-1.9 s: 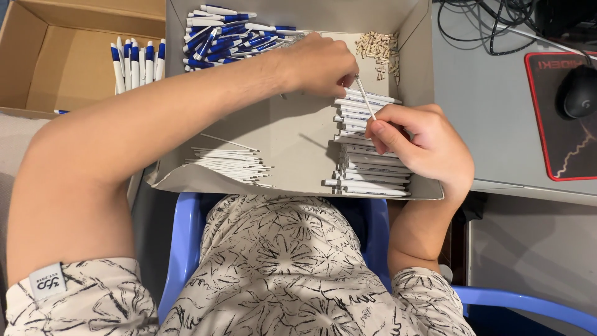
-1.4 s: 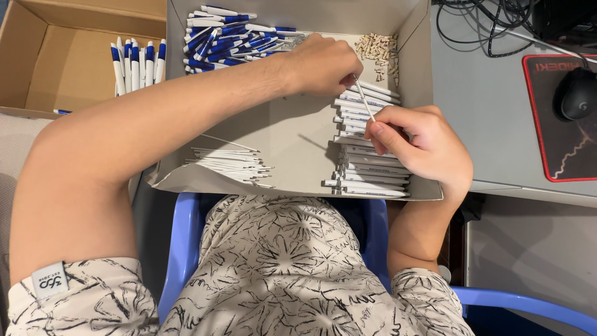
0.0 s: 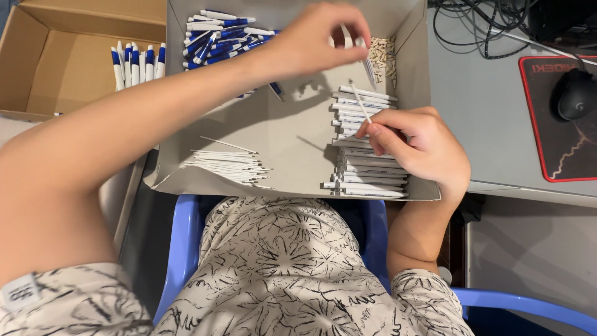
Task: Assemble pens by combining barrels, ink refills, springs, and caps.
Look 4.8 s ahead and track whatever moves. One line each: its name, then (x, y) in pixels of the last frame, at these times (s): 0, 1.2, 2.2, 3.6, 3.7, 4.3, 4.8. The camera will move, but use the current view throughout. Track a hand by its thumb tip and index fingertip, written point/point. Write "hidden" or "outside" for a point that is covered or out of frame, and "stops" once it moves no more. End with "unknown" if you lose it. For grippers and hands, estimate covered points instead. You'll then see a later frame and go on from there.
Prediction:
thin white ink refill: (361, 105) (343, 128) hidden hidden hidden hidden hidden
white pen barrel: (368, 68) (291, 116) (282, 106) hidden hidden hidden (160, 102)
left hand: (364, 52)/(363, 50) (310, 121)/(319, 114) (300, 118)/(308, 108) (273, 88)/(274, 85) (275, 88)/(277, 81) (250, 89)/(258, 77) (256, 96)/(275, 85)
right hand: (372, 125)/(362, 138) (359, 135)/(350, 139) (359, 137)/(352, 135) (388, 70)/(390, 75) (385, 78)/(392, 77) (379, 75)/(390, 74) (376, 69)/(382, 74)

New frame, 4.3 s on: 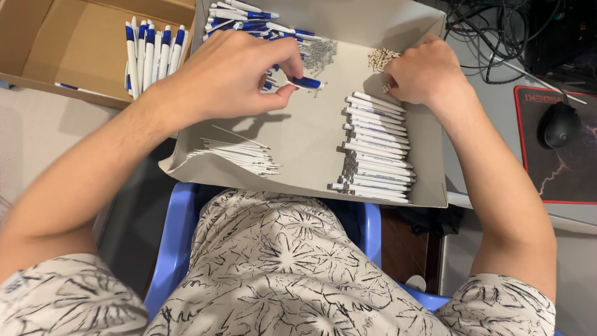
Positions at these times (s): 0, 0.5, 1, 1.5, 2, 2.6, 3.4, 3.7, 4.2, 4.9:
white pen barrel: hidden (271, 90) (264, 86) (233, 99) (260, 104) (272, 103) (295, 100) (273, 119) (284, 121) (303, 90)
blue pen cap with white clip: (307, 83) (308, 98) (291, 145) (291, 145) (282, 172) (338, 107) (336, 101) (337, 100) (347, 99) (345, 100)
left hand: (284, 86)/(293, 76) (290, 94)/(309, 86) (291, 94)/(295, 98) (273, 164)/(294, 160) (280, 153)/(278, 161) (332, 119)/(335, 113) (331, 115)/(337, 111) (335, 109)/(341, 113) (349, 109)/(351, 119) (348, 96)/(347, 112)
right hand: (393, 88)/(403, 88) (391, 82)/(396, 88) (392, 75)/(403, 81) (376, 80)/(386, 94) (348, 112)/(343, 114) (362, 97)/(348, 94) (348, 104)/(339, 78) (331, 128)/(343, 74) (329, 128)/(345, 71) (331, 112)/(353, 81)

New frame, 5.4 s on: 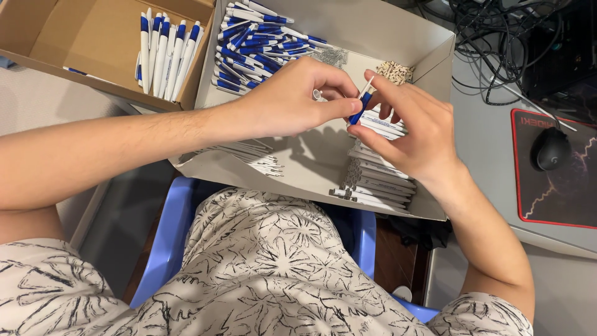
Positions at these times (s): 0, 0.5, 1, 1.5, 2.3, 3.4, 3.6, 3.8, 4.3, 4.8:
white pen barrel: (318, 95) (322, 96) (328, 91) (307, 106) (321, 130) (319, 132) (319, 132) (319, 133) (324, 136) (329, 137)
blue pen cap with white clip: (360, 105) (372, 102) (394, 97) (362, 120) (353, 137) (351, 138) stops
left hand: (361, 107)/(358, 116) (365, 109)/(367, 115) (330, 117)/(365, 90) (308, 115)/(325, 92) (325, 137)/(325, 131) (321, 137)/(322, 133) (321, 136)/(321, 133) (321, 138)/(322, 134) (325, 139)/(325, 137) (332, 144)/(333, 136)
right hand: (349, 121)/(369, 78) (353, 121)/(371, 94) (379, 102)/(396, 94) (359, 128)/(358, 119) (352, 143)/(344, 134) (352, 141)/(342, 134) (351, 142)/(341, 134) (352, 143)/(342, 136) stops

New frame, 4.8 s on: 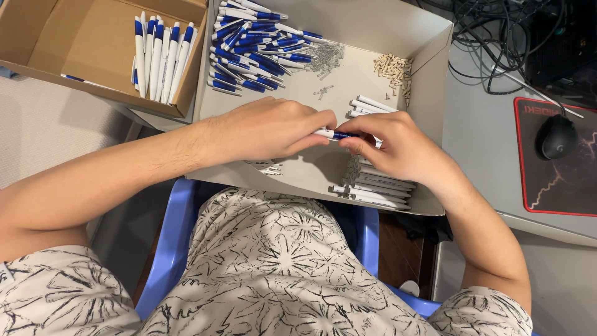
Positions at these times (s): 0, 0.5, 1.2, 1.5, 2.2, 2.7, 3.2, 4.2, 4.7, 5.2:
left hand: (324, 139)/(326, 132) (315, 135)/(319, 129) (319, 137)/(328, 131) (318, 137)/(329, 133) (317, 143)/(324, 136) (317, 140)/(318, 138) (317, 131)/(319, 137) (314, 140)/(323, 136) (316, 141)/(315, 143) (317, 133)/(326, 135)
right hand: (343, 137)/(336, 135) (348, 141)/(338, 130) (349, 130)/(355, 152) (349, 132)/(355, 151) (348, 136)/(348, 147) (346, 134)/(357, 157) (347, 138)/(343, 143) (346, 141)/(344, 141) (345, 139)/(355, 156) (346, 135)/(354, 153)

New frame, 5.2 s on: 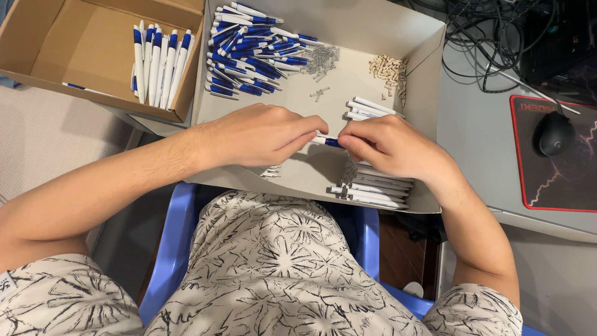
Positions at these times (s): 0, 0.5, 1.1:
left hand: (312, 135)/(322, 136) (312, 142)/(320, 137) (314, 138)/(310, 148)
right hand: (342, 137)/(350, 154) (340, 145)/(342, 145) (341, 144)/(347, 155)

